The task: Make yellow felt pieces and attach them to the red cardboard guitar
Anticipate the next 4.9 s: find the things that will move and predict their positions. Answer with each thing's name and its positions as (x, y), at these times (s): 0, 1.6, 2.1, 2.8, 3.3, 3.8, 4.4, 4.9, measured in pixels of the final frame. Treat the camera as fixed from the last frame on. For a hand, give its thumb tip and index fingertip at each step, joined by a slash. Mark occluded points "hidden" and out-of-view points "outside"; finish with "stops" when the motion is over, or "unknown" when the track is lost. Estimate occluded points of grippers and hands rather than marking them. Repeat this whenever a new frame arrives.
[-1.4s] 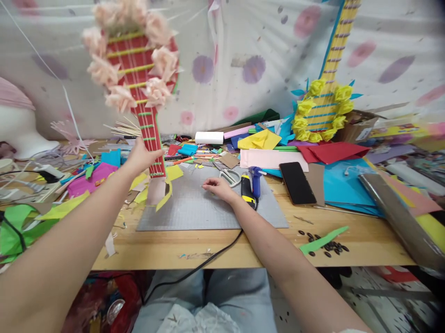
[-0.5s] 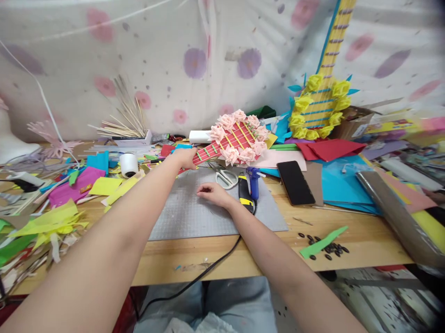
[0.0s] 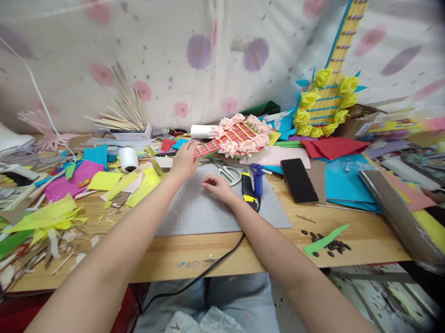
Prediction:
red cardboard guitar with pink flowers: (228, 142) (216, 138) stops
left hand: (196, 157)/(200, 144) (153, 168)/(153, 165) (157, 165)/(156, 168) stops
right hand: (203, 185)/(203, 185) (159, 173)/(160, 176) (159, 173)/(160, 175) (159, 173)/(158, 175) (159, 173)/(158, 175) (158, 173)/(157, 175) (155, 171)/(157, 172) (156, 171)/(156, 171)

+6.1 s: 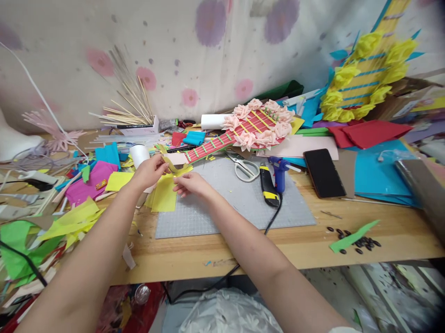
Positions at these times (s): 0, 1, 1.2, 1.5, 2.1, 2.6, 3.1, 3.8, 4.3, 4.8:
left hand: (169, 165)/(167, 166) (160, 170)/(160, 165) (158, 170)/(157, 164) (157, 164)/(156, 160) (162, 166)/(164, 158) (169, 162)/(166, 164) stops
right hand: (173, 179)/(176, 183) (207, 163)/(205, 164) (215, 160)/(210, 158) (215, 159)/(211, 158) (203, 170)/(199, 167) (176, 173)/(177, 175) (176, 172)/(176, 174) stops

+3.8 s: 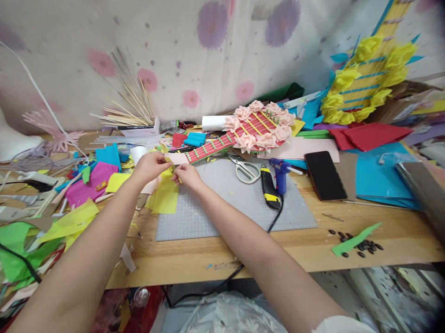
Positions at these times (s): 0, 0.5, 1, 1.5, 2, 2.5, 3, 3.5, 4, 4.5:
left hand: (172, 163)/(166, 169) (171, 164)/(166, 168) (171, 164)/(167, 167) (170, 164)/(167, 167) (171, 165)/(168, 168) (171, 165)/(168, 168) (171, 165)/(168, 170) (151, 166)/(152, 164) (162, 174)/(157, 175) (169, 175)/(156, 164)
right hand: (174, 173)/(175, 173) (176, 172)/(175, 173) (176, 172)/(175, 173) (175, 171)/(174, 172) (173, 169)/(173, 171) (173, 180)/(176, 184) (169, 169)/(174, 177) (220, 163)/(217, 162) (214, 162)/(211, 160) (216, 163)/(213, 162)

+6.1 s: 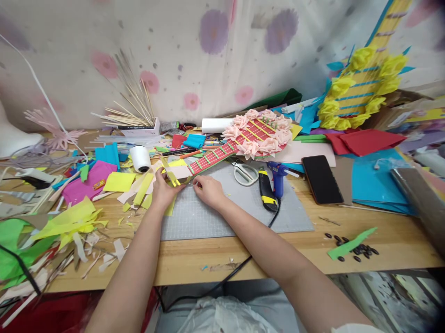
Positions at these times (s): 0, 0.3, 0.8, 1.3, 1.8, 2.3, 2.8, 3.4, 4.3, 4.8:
left hand: (185, 185)/(165, 167) (186, 185)/(165, 167) (186, 185)/(166, 168) (185, 186)/(166, 169) (185, 185)/(167, 169) (185, 186)/(167, 169) (183, 193)/(182, 188) (186, 184)/(184, 184) stops
right hand: (196, 186)/(194, 185) (195, 186)/(194, 187) (195, 187)/(193, 188) (194, 186)/(193, 188) (193, 185)/(192, 187) (192, 185)/(190, 187) (193, 186)/(191, 188) (192, 184)/(191, 186) (191, 182)/(190, 184) (197, 196)/(198, 190)

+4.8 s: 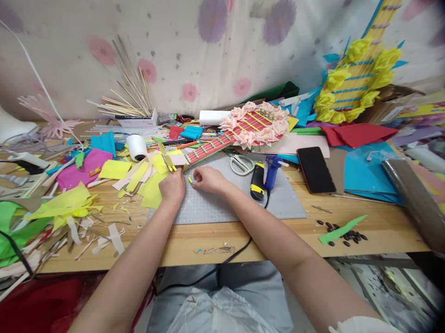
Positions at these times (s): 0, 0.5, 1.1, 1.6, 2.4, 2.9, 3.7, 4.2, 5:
small yellow felt piece: (191, 180) (190, 180) (185, 171) (192, 172) (203, 173) hidden hidden (184, 171) (183, 169)
left hand: (180, 173)/(180, 173) (181, 173)/(180, 172) (181, 173)/(180, 172) (172, 161)/(173, 162) (178, 173)/(177, 172) stops
right hand: (192, 184)/(194, 179) (192, 186)/(193, 180) (185, 176)/(191, 174) (212, 170)/(212, 169) (210, 175)/(206, 173) (192, 170)/(193, 172) (197, 178)/(196, 177) (190, 175)/(187, 172) (189, 171)/(188, 172)

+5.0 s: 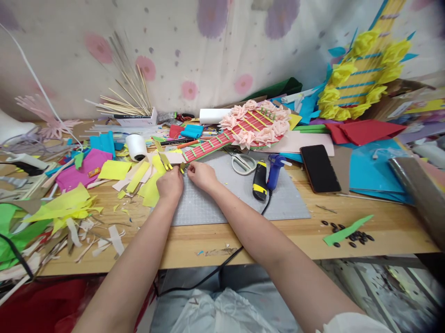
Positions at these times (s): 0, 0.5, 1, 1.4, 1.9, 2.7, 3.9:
small yellow felt piece: (184, 168) (183, 169) (183, 168) (183, 167) (183, 167) (190, 176) (184, 169)

